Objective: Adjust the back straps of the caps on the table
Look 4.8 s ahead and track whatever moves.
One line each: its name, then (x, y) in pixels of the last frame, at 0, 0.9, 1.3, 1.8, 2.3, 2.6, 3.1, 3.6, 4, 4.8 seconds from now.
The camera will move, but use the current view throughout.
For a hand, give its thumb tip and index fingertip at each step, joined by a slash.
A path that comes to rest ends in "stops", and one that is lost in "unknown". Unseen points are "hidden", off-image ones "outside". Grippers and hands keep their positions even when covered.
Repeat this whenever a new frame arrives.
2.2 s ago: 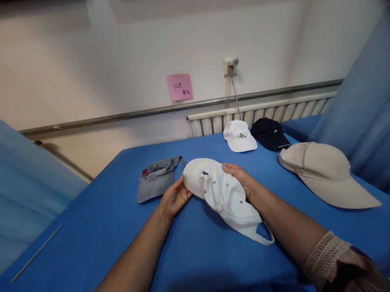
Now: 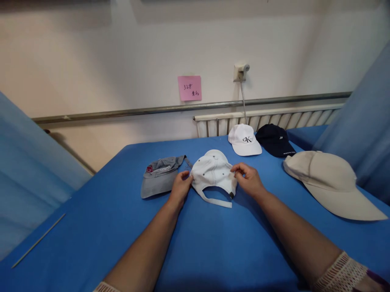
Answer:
left hand: (194, 175)/(191, 171) (224, 207)/(224, 201) (224, 207)/(223, 204) (220, 192)/(221, 191) (220, 194)/(223, 195) (220, 194)/(223, 197) (220, 195)/(224, 199) (221, 195)/(224, 198) (221, 196)/(225, 198) (222, 195)/(224, 193)
right hand: (239, 174)/(233, 172) (234, 200)/(229, 197) (234, 197)/(230, 195) (232, 194)/(230, 188) (231, 195)/(229, 190) (230, 195)/(229, 190) (231, 196)/(228, 192) (231, 196)/(229, 193) (231, 198)/(229, 194) (231, 196)/(227, 190)

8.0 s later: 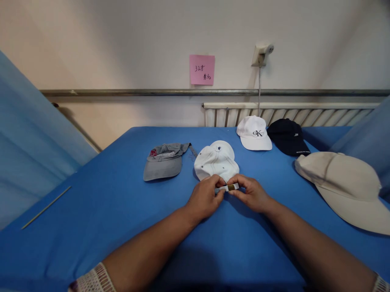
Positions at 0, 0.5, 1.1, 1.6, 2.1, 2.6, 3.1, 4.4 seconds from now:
left hand: (223, 191)/(225, 188) (224, 191)/(225, 188) (223, 189)/(224, 188) (225, 189)/(226, 186) (226, 193)/(228, 187) (225, 183)/(221, 181) (225, 181)/(222, 179) (228, 191)/(228, 189)
right hand: (231, 192)/(229, 189) (230, 192)/(227, 188) (232, 191)/(228, 189) (232, 191)/(229, 189) (230, 193)/(227, 189) (232, 183)/(232, 179) (233, 177)/(232, 177) (231, 181)/(234, 187)

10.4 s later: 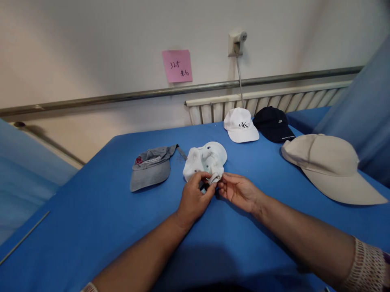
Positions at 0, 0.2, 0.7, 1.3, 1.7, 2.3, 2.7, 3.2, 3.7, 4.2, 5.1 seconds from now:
left hand: (214, 185)/(212, 178) (216, 186)/(213, 179) (215, 185)/(212, 178) (216, 184)/(214, 179) (217, 182)/(216, 180) (216, 181)/(212, 188) (215, 180)/(212, 186) (216, 183)/(212, 184) (214, 180)/(210, 182) (214, 181)/(213, 181) (208, 181)/(212, 174)

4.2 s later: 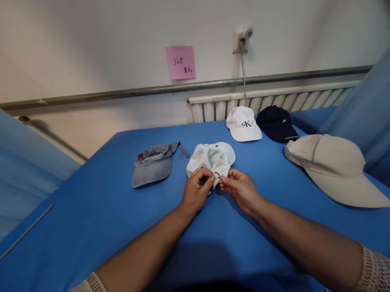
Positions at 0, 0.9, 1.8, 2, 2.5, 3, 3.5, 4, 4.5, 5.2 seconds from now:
left hand: (215, 179)/(214, 179) (210, 180)/(213, 172) (216, 185)/(216, 176) (213, 185)/(216, 180) (213, 190)/(223, 184) (218, 191)/(225, 181) (217, 188)/(225, 180) (217, 190)/(222, 184) (214, 188)/(217, 187) (216, 191)/(222, 187)
right hand: (221, 177)/(223, 178) (221, 179)/(220, 170) (222, 181)/(224, 180) (221, 183)/(223, 181) (229, 175)/(229, 177) (233, 179)/(232, 179) (227, 183)/(223, 180) (226, 182)/(221, 182) (226, 182)/(225, 184) (228, 186)/(225, 184)

